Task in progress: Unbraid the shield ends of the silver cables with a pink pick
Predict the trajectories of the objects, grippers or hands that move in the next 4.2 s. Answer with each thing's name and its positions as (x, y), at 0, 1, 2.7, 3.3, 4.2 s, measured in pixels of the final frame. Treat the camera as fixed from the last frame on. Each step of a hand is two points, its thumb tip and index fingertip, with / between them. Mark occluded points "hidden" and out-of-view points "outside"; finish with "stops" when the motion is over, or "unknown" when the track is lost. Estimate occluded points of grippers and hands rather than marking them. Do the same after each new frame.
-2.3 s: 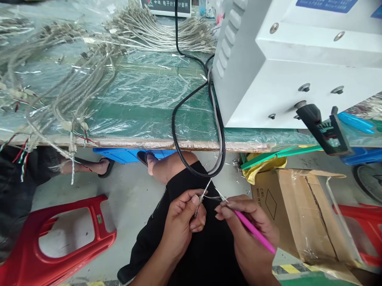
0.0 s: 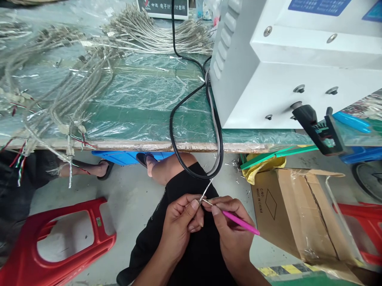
pink pick: (235, 219) (233, 217) (275, 197) (235, 217) (230, 211)
silver braided cable: (201, 199) (204, 200) (224, 216) (220, 218) (225, 231)
left hand: (198, 198)/(206, 202) (205, 202)/(207, 199) (221, 219)/(228, 218) (221, 216)/(220, 234) (219, 229)/(220, 234)
right hand: (213, 206)/(216, 210) (209, 205)/(217, 213) (262, 200)/(242, 194) (235, 218)/(229, 222) (225, 230)/(236, 235)

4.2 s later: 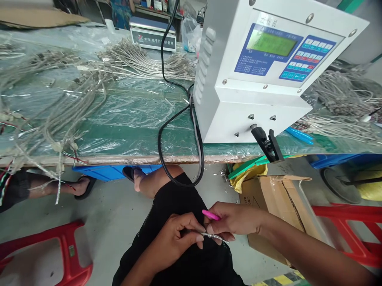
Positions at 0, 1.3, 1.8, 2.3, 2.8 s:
pink pick: (212, 216) (211, 217) (236, 217) (219, 237) (215, 224)
silver braided cable: (208, 235) (209, 241) (202, 216) (203, 222) (206, 231)
left hand: (203, 234)/(204, 239) (202, 234)/(204, 237) (198, 208)/(198, 224) (202, 215)/(201, 229) (207, 229)/(207, 237)
right hand: (208, 234)/(217, 238) (208, 240)/(214, 242) (216, 215)/(218, 224) (213, 222)/(207, 221) (220, 228)/(221, 233)

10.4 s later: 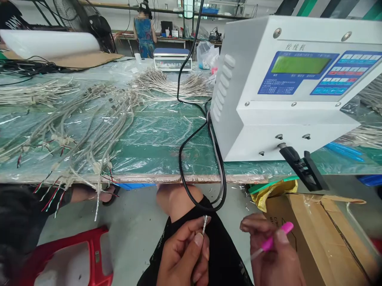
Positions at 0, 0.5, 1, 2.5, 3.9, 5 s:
pink pick: (272, 241) (236, 249) (239, 264) (240, 266) (247, 259) (243, 251)
silver braided cable: (204, 226) (194, 222) (198, 224) (196, 228) (210, 243) (209, 234)
left hand: (206, 232)/(208, 223) (195, 224)/(200, 222) (198, 227)/(202, 222) (197, 231)/(200, 225) (212, 245)/(205, 220) (209, 238)/(213, 257)
right hand: (269, 225)/(249, 222) (212, 235)/(213, 233) (212, 242)/(211, 241) (218, 236)/(209, 238) (228, 231)/(218, 224) (213, 226)/(212, 240)

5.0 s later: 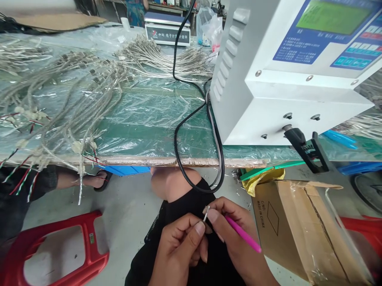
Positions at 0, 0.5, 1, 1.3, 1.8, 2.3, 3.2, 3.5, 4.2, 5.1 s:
pink pick: (240, 231) (239, 231) (240, 225) (259, 234) (250, 242) (247, 255) (244, 261) (245, 261) (246, 262) (241, 251)
left hand: (205, 220)/(208, 237) (197, 214)/(204, 236) (203, 218)/(208, 242) (201, 216)/(207, 238) (203, 217)/(207, 237) (203, 217)/(208, 220) stops
right hand: (209, 208)/(208, 221) (209, 205)/(210, 222) (212, 198)/(209, 208) (250, 201)/(222, 203) (221, 222)/(220, 216) (217, 230)/(218, 231) (214, 228)/(212, 230) (214, 228)/(212, 229) (214, 227)/(213, 228) (215, 222)/(212, 223)

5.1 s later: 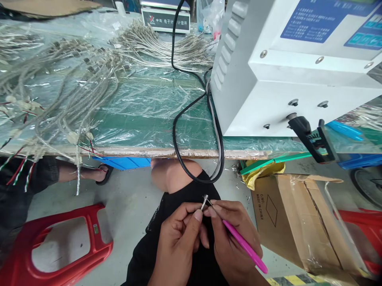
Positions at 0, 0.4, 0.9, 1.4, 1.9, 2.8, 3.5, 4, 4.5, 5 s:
pink pick: (240, 240) (247, 229) (244, 247) (240, 241) (248, 244) (247, 243) (247, 241) (247, 244) (248, 242) (248, 241)
left hand: (202, 208)/(207, 210) (202, 208)/(205, 211) (203, 209)/(206, 212) (203, 209)/(206, 212) (201, 208)/(202, 224) (204, 211)/(204, 229) stops
right hand: (214, 213)/(211, 213) (219, 206)/(218, 207) (215, 216)/(213, 218) (215, 211)/(211, 212) (218, 214)/(216, 216) stops

